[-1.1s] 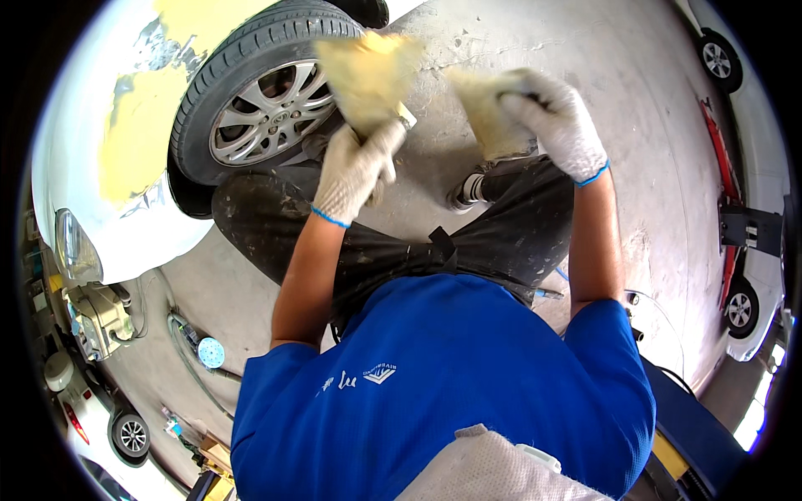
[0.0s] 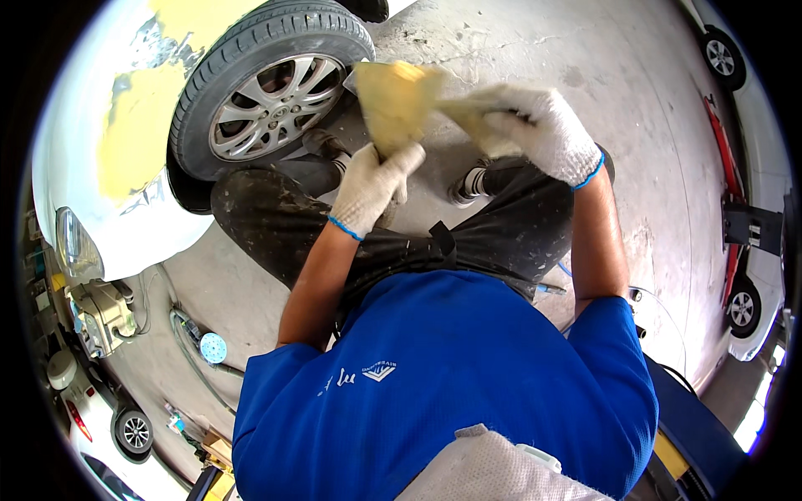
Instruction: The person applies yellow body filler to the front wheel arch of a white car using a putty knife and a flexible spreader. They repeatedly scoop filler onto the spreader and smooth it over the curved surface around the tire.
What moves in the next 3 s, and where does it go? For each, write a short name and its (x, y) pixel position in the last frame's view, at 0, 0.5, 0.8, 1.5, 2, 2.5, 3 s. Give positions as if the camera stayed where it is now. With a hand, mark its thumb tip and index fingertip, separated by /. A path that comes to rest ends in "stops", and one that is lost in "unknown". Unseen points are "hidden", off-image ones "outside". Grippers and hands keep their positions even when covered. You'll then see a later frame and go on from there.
wide triangular putty knife with yellow filler: (396, 108) (420, 123) (423, 127) (400, 98) (407, 110) (413, 120) (400, 112)
pale flexible rectangular spreader: (484, 121) (476, 98) (478, 106) (498, 114) (490, 138) (494, 113) (514, 105)
left hand: (418, 146)/(412, 165) (432, 168)/(422, 164) (437, 172)/(428, 169) (428, 140)/(421, 154) (431, 153)/(421, 172) (421, 165)/(405, 174) (411, 164)/(392, 171)
right hand: (490, 113)/(472, 90) (491, 105)/(476, 87) (494, 113)/(478, 95) (509, 110)/(499, 93) (498, 136)/(482, 117) (507, 103)/(499, 85) (515, 91)/(475, 103)

